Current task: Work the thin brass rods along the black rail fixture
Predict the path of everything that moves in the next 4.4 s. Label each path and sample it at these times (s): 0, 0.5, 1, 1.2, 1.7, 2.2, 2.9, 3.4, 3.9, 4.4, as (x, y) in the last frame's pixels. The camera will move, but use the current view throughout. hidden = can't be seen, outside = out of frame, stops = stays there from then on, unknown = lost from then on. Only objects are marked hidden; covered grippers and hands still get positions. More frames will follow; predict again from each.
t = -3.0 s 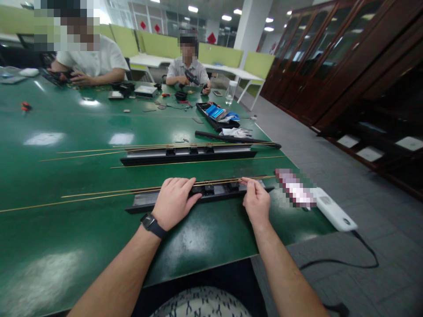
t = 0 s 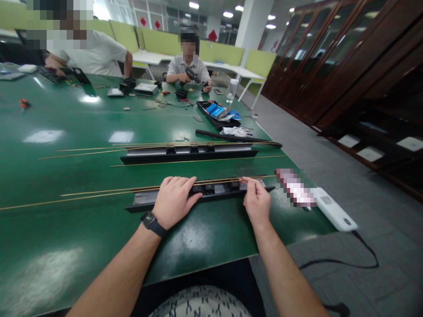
thin brass rod: (144, 189) (145, 190) (145, 189) (145, 190) (146, 190) (145, 190) (147, 190) (146, 190) (148, 190) (159, 188)

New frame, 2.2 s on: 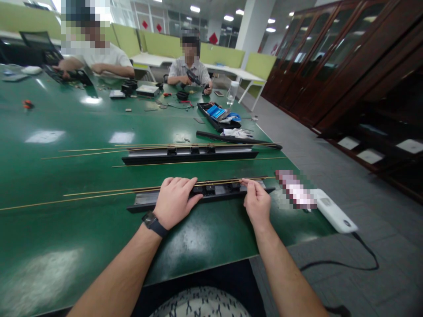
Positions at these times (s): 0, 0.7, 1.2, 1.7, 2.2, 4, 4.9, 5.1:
thin brass rod: (147, 190) (148, 191) (148, 190) (149, 190) (160, 189) hidden (158, 189) (158, 189)

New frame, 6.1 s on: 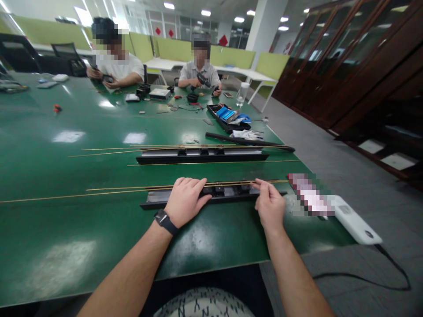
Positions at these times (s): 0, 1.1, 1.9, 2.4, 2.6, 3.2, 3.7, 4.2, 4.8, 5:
thin brass rod: (163, 189) (163, 189) (167, 188) (170, 188) (167, 189) (165, 188) (166, 188) (170, 188) (173, 188) (174, 188)

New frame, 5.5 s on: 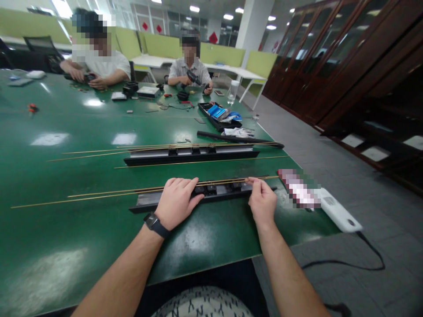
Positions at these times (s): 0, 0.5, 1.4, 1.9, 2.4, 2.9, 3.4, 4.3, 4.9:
thin brass rod: (169, 188) (172, 187) (179, 187) (184, 186) (187, 186) (189, 186) (193, 185) (200, 185) (205, 184)

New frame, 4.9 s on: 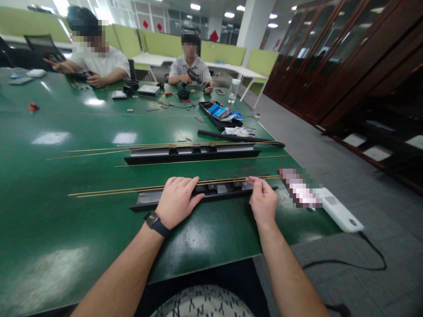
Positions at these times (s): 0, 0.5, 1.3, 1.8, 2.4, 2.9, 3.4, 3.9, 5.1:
thin brass rod: (206, 183) (206, 183) (206, 182) (206, 183) (210, 183) (214, 181) (216, 181) (219, 181) (227, 181)

